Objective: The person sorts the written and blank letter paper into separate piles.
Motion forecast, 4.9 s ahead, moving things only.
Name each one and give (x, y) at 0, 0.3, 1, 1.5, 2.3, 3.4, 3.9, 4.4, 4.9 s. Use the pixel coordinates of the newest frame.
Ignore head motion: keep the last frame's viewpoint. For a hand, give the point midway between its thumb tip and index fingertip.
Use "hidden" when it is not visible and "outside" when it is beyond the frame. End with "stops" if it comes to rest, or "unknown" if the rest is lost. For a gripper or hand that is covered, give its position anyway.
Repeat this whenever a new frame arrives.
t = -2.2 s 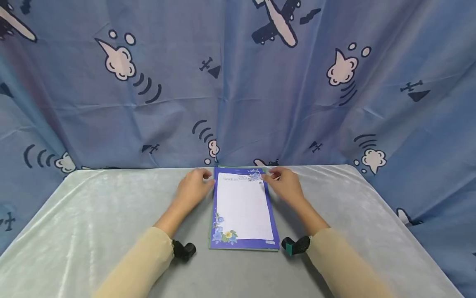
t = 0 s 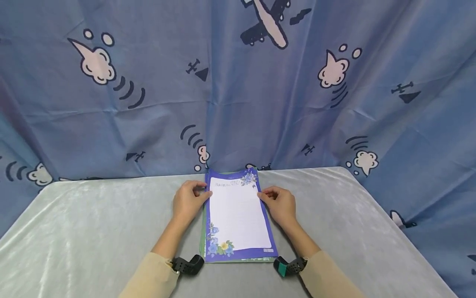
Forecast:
purple-bordered written letter paper: (238, 215) (241, 216) (242, 215) (245, 213) (255, 204) (291, 194) (296, 194) (297, 204) (297, 207)
left hand: (217, 189) (222, 191) (222, 188) (223, 192) (236, 190) (268, 181) (274, 184) (272, 195) (277, 200)
right hand: (269, 193) (269, 191) (271, 187) (272, 190) (284, 185) (322, 175) (327, 178) (325, 187) (322, 197)

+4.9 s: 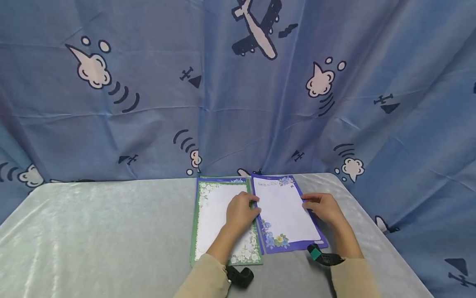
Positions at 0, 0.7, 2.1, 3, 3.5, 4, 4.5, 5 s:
green-bordered blank letter paper: (226, 222) (226, 222) (220, 222) stops
left hand: (266, 203) (266, 202) (207, 200) (203, 196) stops
right hand: (310, 201) (309, 202) (251, 208) (247, 208) (246, 207) unknown

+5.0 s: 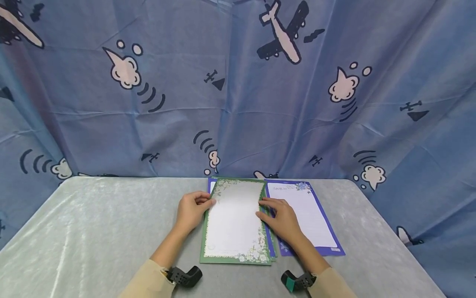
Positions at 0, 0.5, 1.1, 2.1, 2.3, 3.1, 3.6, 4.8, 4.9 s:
green-bordered blank letter paper: (236, 219) (235, 220) (231, 218) (184, 203) (176, 201) (166, 204) (169, 212) (170, 217) (169, 218)
left hand: (221, 198) (221, 198) (214, 197) (168, 182) (160, 175) (156, 177) (157, 190) (161, 197) (162, 195)
right hand: (266, 208) (268, 205) (268, 200) (222, 180) (216, 179) (207, 192) (208, 194) (213, 188) (215, 186)

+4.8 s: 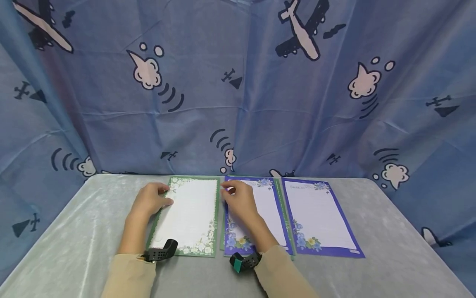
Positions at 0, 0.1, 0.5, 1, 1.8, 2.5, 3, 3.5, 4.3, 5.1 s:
left hand: (179, 195) (180, 193) (202, 186) (234, 196) (238, 203) (235, 204) (235, 204) (234, 199) (237, 203) (237, 203)
right hand: (229, 187) (232, 184) (249, 183) (280, 188) (284, 199) (282, 202) (282, 203) (282, 200) stops

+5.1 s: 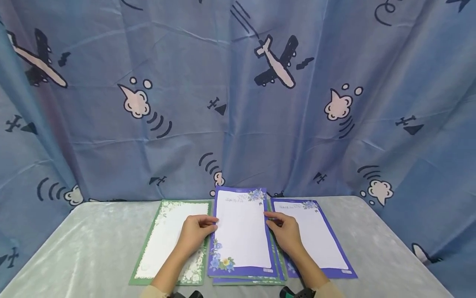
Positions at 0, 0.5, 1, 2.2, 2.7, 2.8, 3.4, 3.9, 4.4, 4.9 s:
purple-bordered written letter paper: (242, 230) (244, 229) (253, 222) (305, 207) (310, 216) (310, 219) (307, 234) stops
left hand: (226, 223) (227, 220) (236, 213) (284, 197) (289, 209) (290, 212) (289, 225) (290, 230) (288, 226) (291, 229)
right hand: (273, 217) (276, 212) (288, 204) (341, 189) (344, 194) (344, 196) (334, 212) (336, 217) stops

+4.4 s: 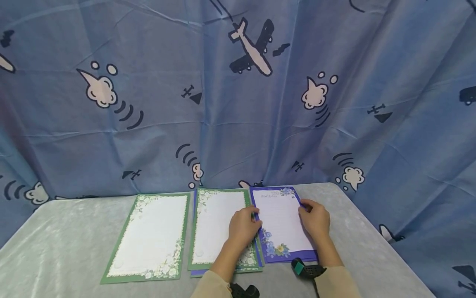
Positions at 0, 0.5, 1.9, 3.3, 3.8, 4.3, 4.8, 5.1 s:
green-bordered blank letter paper: (222, 228) (222, 228) (222, 228) (224, 225) (224, 224) (223, 222) (214, 213) (209, 203)
left hand: (267, 215) (270, 218) (235, 203) (209, 215) (209, 215) (207, 207) (195, 195) (187, 188)
right hand: (310, 204) (313, 203) (265, 205) (254, 212) (254, 207) (254, 200) (252, 191) (249, 180)

